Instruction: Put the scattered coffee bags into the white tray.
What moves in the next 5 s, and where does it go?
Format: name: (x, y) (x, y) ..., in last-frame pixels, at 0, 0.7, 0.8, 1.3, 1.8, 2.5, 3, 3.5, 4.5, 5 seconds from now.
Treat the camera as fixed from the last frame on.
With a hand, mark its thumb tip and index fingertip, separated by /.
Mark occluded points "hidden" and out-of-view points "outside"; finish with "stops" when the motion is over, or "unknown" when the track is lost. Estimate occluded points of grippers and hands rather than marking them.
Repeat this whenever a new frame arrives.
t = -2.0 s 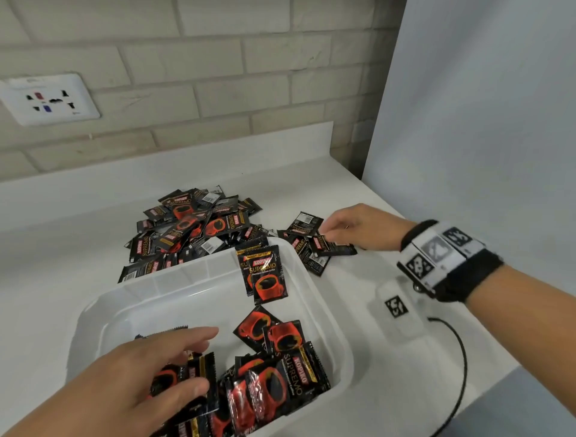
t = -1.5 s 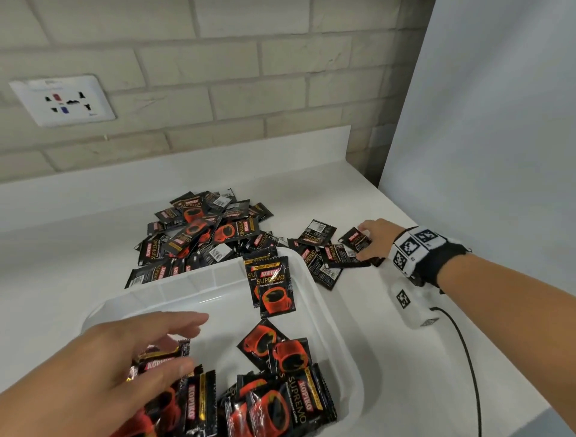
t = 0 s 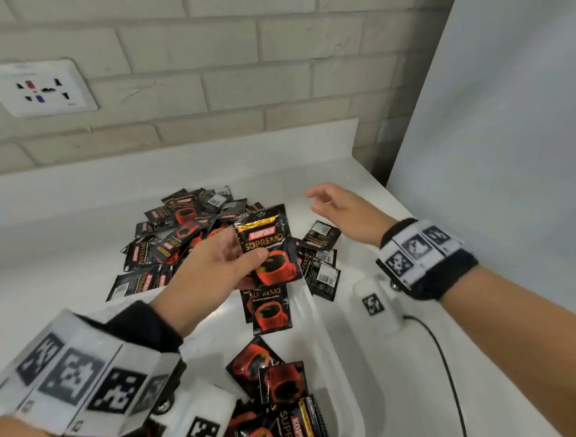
stack of black Kopiko coffee bags: (268, 246) (212, 295) (206, 300) (189, 315) (191, 313) (171, 395) outside outside outside outside
bunch of black and red coffee bags: (321, 237) (329, 244) (331, 244) (329, 246) (320, 275) (329, 241) (280, 430) outside outside hidden
left hand: (263, 251)/(270, 237) (224, 312)/(223, 272) (197, 331)/(216, 275) (169, 355)/(197, 294) (172, 360)/(199, 297) (160, 412)/(178, 331) outside/(202, 362) outside/(208, 408) outside/(59, 388) outside/(58, 356)
right hand: (311, 203)/(302, 192) (335, 249)/(327, 228) (339, 247)/(333, 228) (334, 252)/(340, 242) (317, 287)/(312, 273) (333, 250)/(340, 231) (291, 426)/(268, 391) (272, 420)/(247, 376) (320, 419)/(290, 379) (326, 282)/(309, 274)

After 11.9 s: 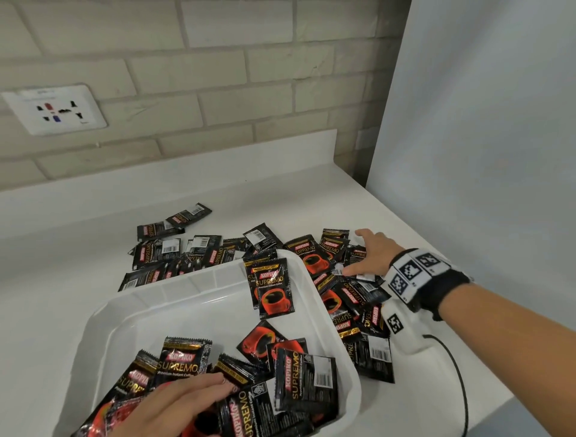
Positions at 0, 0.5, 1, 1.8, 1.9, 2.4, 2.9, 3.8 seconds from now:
handful of barcoded black coffee bags: (362, 266) (380, 264) (404, 339) (309, 276) (289, 280) (253, 293) (292, 296) (298, 283)
black coffee bag with red cup: hidden hidden hidden hidden (347, 322) (344, 319) (378, 300) (367, 268)
right hand: (339, 272)/(355, 232) (368, 259)/(369, 245) (385, 341)/(373, 308) (355, 301)/(362, 295) (341, 323)/(352, 300) (348, 336)/(365, 321) (395, 319)/(404, 306) (368, 280)/(376, 269)

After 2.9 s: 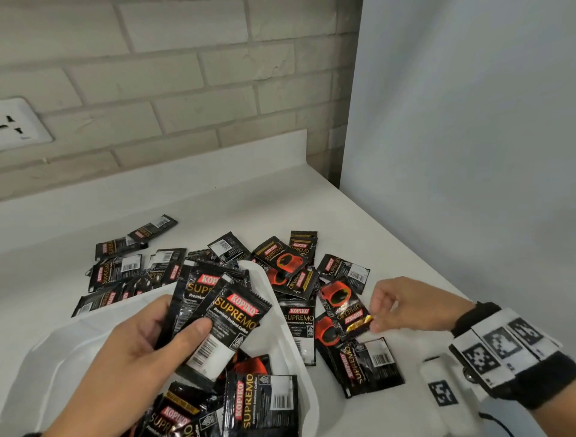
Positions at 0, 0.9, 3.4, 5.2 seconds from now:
handful of barcoded black coffee bags: (216, 324) (234, 305) hidden (81, 415)
black coffee bag with red cup: (345, 306) (337, 273) hidden hidden
black coffee bag with red cup: (281, 258) (281, 258) hidden (289, 270)
left hand: (213, 374)/(222, 304) (238, 295)/(239, 294) unknown
right hand: (362, 326)/(371, 312) (337, 285)/(345, 273) unknown

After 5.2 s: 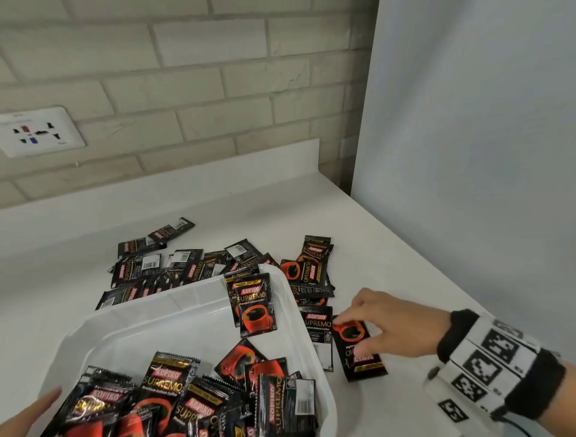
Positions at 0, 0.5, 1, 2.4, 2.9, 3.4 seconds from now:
heap of black coffee bags: (309, 279) (309, 279) (307, 277) (339, 324) stops
black coffee bag with red cup: (301, 271) (301, 271) (301, 271) (301, 271) (321, 274) (335, 268)
spread of loose black coffee bags: (164, 268) (164, 268) (164, 268) (206, 254) (188, 257) (188, 257)

